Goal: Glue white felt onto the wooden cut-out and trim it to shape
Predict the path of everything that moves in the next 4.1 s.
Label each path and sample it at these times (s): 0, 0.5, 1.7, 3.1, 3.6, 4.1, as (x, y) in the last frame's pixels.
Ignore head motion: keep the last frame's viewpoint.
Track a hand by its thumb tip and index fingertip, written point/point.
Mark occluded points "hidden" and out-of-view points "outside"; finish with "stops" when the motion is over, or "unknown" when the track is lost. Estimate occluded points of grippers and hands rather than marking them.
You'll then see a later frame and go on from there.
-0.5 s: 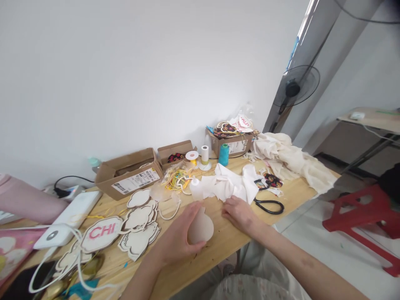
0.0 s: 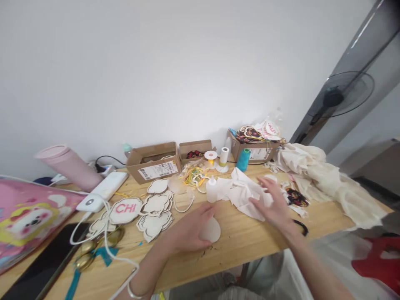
pouch-shaped wooden cut-out: (211, 229) (216, 225) (214, 217) (214, 217) (220, 217) (216, 209)
white glue bottle with yellow label: (212, 190) (236, 159) (221, 177) (229, 180) (236, 173) (229, 170)
left hand: (210, 245)/(219, 207) (217, 234)/(216, 200) (216, 232)/(210, 202) (300, 287)/(292, 259) (224, 223)/(222, 208) (238, 243)/(233, 216)
right hand: (248, 196)/(247, 180) (245, 157)/(225, 158) (220, 176)/(217, 175) (223, 181)/(222, 178) (227, 174)/(228, 172) (220, 177)/(220, 171)

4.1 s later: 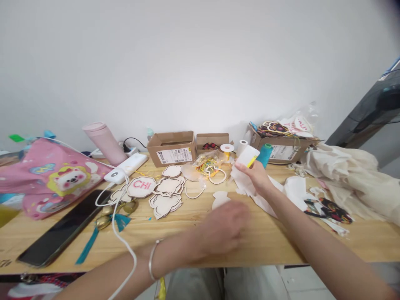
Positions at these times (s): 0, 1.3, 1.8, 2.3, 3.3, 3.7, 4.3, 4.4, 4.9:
pouch-shaped wooden cut-out: (221, 200) (221, 200) (221, 200) (221, 200) (226, 198) (227, 199) (233, 201) stops
white glue bottle with yellow label: (246, 158) (255, 166) (250, 166) (249, 165) (242, 166) (241, 167) (233, 170) stops
right hand: (235, 164)/(235, 161) (245, 169)/(244, 166) (241, 172)/(241, 167) (240, 170)/(239, 167) (230, 171)/(233, 171) (229, 171)/(232, 171) (221, 175)/(224, 174) (220, 176)/(223, 174) (219, 179)/(223, 177)

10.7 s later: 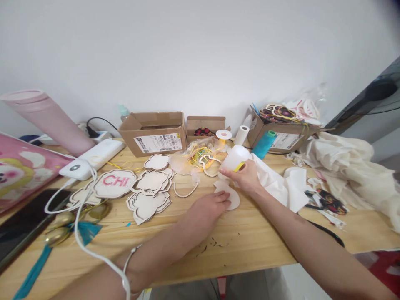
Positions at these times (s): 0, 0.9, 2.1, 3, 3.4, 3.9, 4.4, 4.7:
white glue bottle with yellow label: (234, 161) (237, 159) (240, 157) (241, 159) (241, 160) (276, 146) (246, 159) (243, 161)
left hand: (219, 207)/(234, 202) (217, 209)/(232, 203) (220, 208)/(233, 204) (218, 208)/(232, 203) (218, 208)/(233, 204) (220, 206)/(228, 204) (218, 206)/(222, 204) (219, 205)/(222, 203)
right hand: (219, 170)/(224, 167) (222, 168)/(226, 165) (226, 167)/(232, 165) (227, 168)/(233, 165) (227, 169)/(233, 167) (264, 147)/(260, 140) (234, 163)/(238, 160) (232, 168)/(236, 162)

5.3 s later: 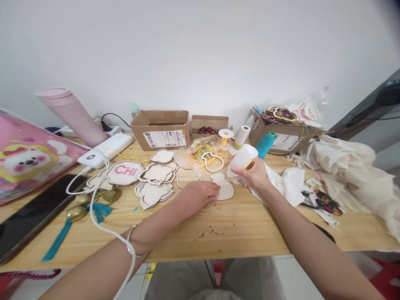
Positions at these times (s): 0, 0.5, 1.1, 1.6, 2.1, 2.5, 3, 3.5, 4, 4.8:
white glue bottle with yellow label: (242, 159) (241, 159) (244, 161) (244, 160) (246, 161) (246, 165) (258, 157) (231, 161) stops
left hand: (217, 198)/(220, 197) (216, 198)/(221, 197) (217, 197)/(221, 196) (217, 198)/(220, 197) (217, 198)/(221, 198) (217, 198)/(220, 197) (219, 201)/(219, 195) (233, 224)/(222, 198) stops
right hand: (230, 167)/(233, 162) (231, 169)/(233, 163) (232, 171)/(235, 165) (233, 172)/(237, 164) (236, 174)/(237, 165) (239, 178)/(236, 168) (243, 163)/(246, 161) (216, 170)/(221, 164) stops

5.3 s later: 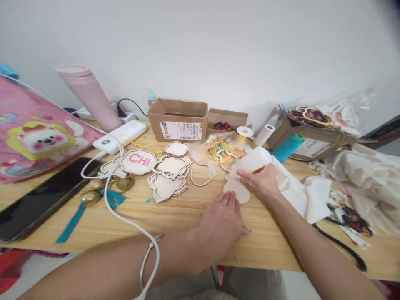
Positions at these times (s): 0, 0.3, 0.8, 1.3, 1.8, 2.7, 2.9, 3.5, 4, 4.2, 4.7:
white glue bottle with yellow label: (251, 163) (252, 163) (252, 165) (252, 164) (252, 164) (253, 166) (254, 165) (254, 166) (252, 169) (251, 172) (250, 175)
left hand: (246, 229)/(238, 201) (247, 229)/(237, 199) (246, 229)/(237, 200) (247, 229)/(237, 200) (246, 228)/(237, 200) (251, 235)/(237, 199) (251, 236)/(237, 200) (251, 236)/(238, 201) (259, 245)/(242, 203) stops
right hand: (238, 170)/(241, 163) (238, 172)/(241, 165) (237, 173)/(241, 166) (236, 170)/(240, 162) (239, 172)/(242, 165) (238, 174)/(243, 167) (239, 172)/(245, 167) (239, 174)/(243, 168) (236, 179)/(240, 168) (236, 182)/(239, 169) (236, 186)/(238, 170)

